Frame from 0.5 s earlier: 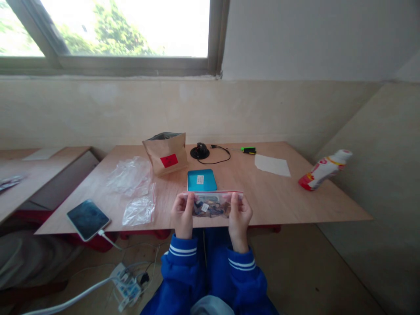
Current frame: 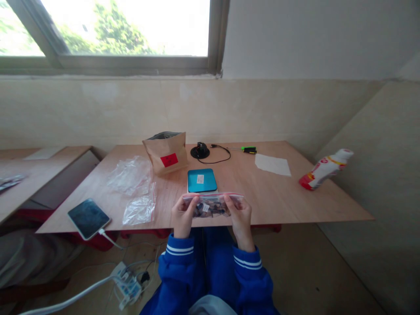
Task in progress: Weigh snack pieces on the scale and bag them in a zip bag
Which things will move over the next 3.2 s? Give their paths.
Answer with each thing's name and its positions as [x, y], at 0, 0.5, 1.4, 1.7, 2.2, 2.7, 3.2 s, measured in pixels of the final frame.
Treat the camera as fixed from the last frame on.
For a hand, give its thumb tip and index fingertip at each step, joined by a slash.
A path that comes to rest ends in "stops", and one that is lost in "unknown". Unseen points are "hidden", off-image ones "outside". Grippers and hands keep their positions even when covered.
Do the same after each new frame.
clear zip bag of snack pieces: [211, 207] [209, 208] [208, 211] [206, 209] [204, 198] [203, 198] [238, 177]
left hand: [197, 197]/[197, 196] [197, 198]/[196, 198] [204, 202]/[203, 202] [204, 200]/[203, 199] [197, 187]/[200, 190] [181, 179]/[194, 193] [163, 180]/[174, 188]
right hand: [225, 196]/[222, 197] [216, 200]/[216, 200] [213, 203]/[211, 203] [208, 201]/[208, 202] [209, 186]/[205, 189] [221, 179]/[212, 191] [250, 159]/[246, 163]

